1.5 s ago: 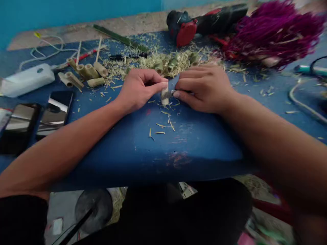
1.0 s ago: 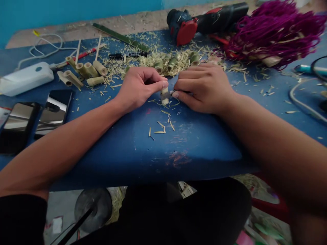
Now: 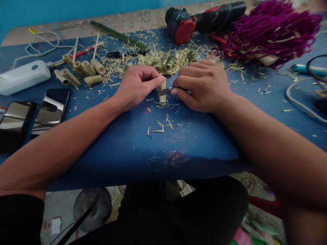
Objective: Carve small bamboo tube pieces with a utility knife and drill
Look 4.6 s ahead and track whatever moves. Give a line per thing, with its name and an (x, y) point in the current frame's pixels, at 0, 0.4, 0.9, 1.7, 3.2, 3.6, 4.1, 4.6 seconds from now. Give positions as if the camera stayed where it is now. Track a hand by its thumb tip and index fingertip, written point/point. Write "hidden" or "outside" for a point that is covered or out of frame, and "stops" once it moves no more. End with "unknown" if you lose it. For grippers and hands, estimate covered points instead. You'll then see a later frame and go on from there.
short bamboo tube piece: (162, 91) (162, 93) (162, 93) (164, 79) (161, 89) stops
utility knife: (167, 91) (167, 104) (167, 104) (198, 53) (166, 101) (165, 87) stops
left hand: (169, 81)/(157, 86) (169, 81)/(157, 86) (174, 80)/(157, 88) (165, 91)/(164, 73) (163, 80)/(162, 80) (163, 83)/(166, 80) (164, 82)/(166, 79) (164, 81)/(164, 77)
right hand: (170, 91)/(172, 93) (169, 102)/(175, 103) (169, 100)/(175, 101) (211, 47)/(200, 62) (168, 100)/(177, 101) (169, 87)/(171, 88) (169, 88)/(171, 91) (168, 88)/(170, 88)

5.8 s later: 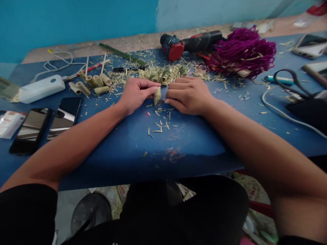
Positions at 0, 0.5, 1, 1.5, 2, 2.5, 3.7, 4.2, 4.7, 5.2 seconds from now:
utility knife: (162, 101) (161, 95) (161, 103) (162, 94) (161, 94) (161, 103) (160, 95) (162, 96) (160, 104) (160, 104)
right hand: (164, 100)/(167, 101) (164, 94)/(166, 96) (163, 103)/(167, 104) (165, 93)/(166, 93) (163, 94)/(167, 95) (163, 101)/(164, 101) (164, 95)/(164, 96) (163, 96)/(166, 98) (161, 104)/(164, 104) (161, 101)/(164, 102)

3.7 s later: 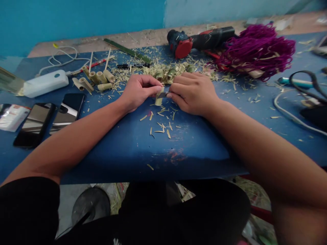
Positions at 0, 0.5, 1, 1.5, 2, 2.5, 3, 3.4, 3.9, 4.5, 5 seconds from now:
utility knife: (163, 95) (165, 95) (163, 103) (163, 104) (165, 95) (162, 104) (163, 101) (164, 94) (164, 97) stops
right hand: (167, 94)/(168, 95) (167, 96)/(170, 97) (164, 103)/(167, 103) (164, 100)/(167, 102) (167, 96)/(170, 95) (163, 102)/(166, 102) (163, 100)/(167, 100) (166, 97)/(167, 96) (166, 96)/(170, 98) (166, 97)/(170, 97) (165, 100)/(169, 100)

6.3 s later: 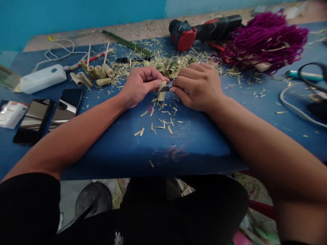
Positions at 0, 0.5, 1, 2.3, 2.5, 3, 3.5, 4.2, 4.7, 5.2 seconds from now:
utility knife: (166, 88) (165, 100) (167, 97) (167, 90) (166, 99) (168, 89) (164, 100) (165, 98) (165, 89) (165, 94)
left hand: (171, 83)/(161, 82) (168, 80)/(162, 82) (166, 81)/(162, 83) (171, 81)/(165, 82) (169, 80)/(164, 82) (168, 82)/(164, 82) (164, 81)/(161, 81) (169, 83)/(160, 83) (169, 82)/(159, 82) (167, 80)/(158, 81)
right hand: (170, 89)/(171, 91) (166, 97)/(170, 99) (167, 97)/(172, 98) (168, 91)/(173, 94) (166, 98)/(173, 99) (169, 90)/(173, 91) (167, 97)/(171, 98) (167, 97)/(169, 97) (166, 90)/(171, 90) (166, 94)/(170, 94)

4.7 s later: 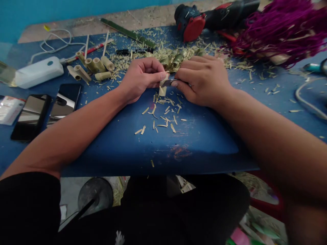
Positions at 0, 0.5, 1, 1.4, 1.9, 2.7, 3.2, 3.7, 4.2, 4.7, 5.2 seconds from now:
short bamboo tube piece: (163, 84) (164, 83) (163, 84) (165, 83) (164, 83) (163, 82) (165, 82) (162, 76) (164, 69) (156, 75) (159, 82)
utility knife: (168, 83) (168, 90) (165, 96) (170, 81) (166, 94) (165, 94) (169, 82) (172, 89) (175, 75) (194, 57) (181, 67)
left hand: (173, 75)/(161, 75) (171, 73)/(160, 75) (170, 74)/(161, 75) (172, 74)/(162, 73) (168, 74)/(162, 72) (166, 74)/(162, 72) (170, 74)/(166, 74) (169, 60)/(161, 64) (168, 80)/(165, 64) (155, 68)/(157, 63) (160, 71)/(159, 70)
right hand: (170, 84)/(175, 85) (169, 89)/(174, 89) (167, 93)/(172, 96) (173, 83)/(174, 84) (168, 94)/(171, 94) (166, 93)/(170, 93) (170, 82)/(175, 83) (174, 87)/(177, 88) (182, 74)/(180, 77) (201, 64)/(190, 65) (192, 68)/(180, 66)

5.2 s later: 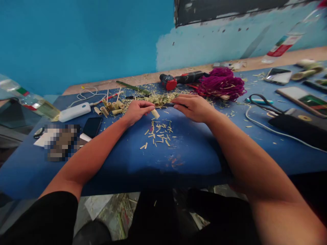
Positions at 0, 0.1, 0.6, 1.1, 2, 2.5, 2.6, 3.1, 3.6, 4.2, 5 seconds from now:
utility knife: (168, 105) (165, 108) (164, 114) (163, 112) (168, 113) (168, 112) (168, 113) (169, 112) (168, 113) (166, 115) (166, 117)
left hand: (155, 108)/(155, 107) (157, 108)/(157, 107) (161, 110)/(160, 107) (161, 109)/(163, 108) (160, 110)/(166, 108) (160, 110)/(166, 107) (160, 110)/(165, 107) (160, 110)/(165, 108) (160, 110)/(165, 108) (160, 110)/(166, 108) (158, 111)/(163, 108)
right hand: (174, 106)/(167, 104) (171, 109)/(166, 108) (165, 111)/(168, 115) (164, 106)/(171, 115) (169, 106)/(175, 111) (168, 105)/(174, 110) (169, 105)/(174, 111) (169, 105)/(175, 109) (169, 106)/(174, 109) (169, 108)/(175, 110) (166, 111)/(174, 112)

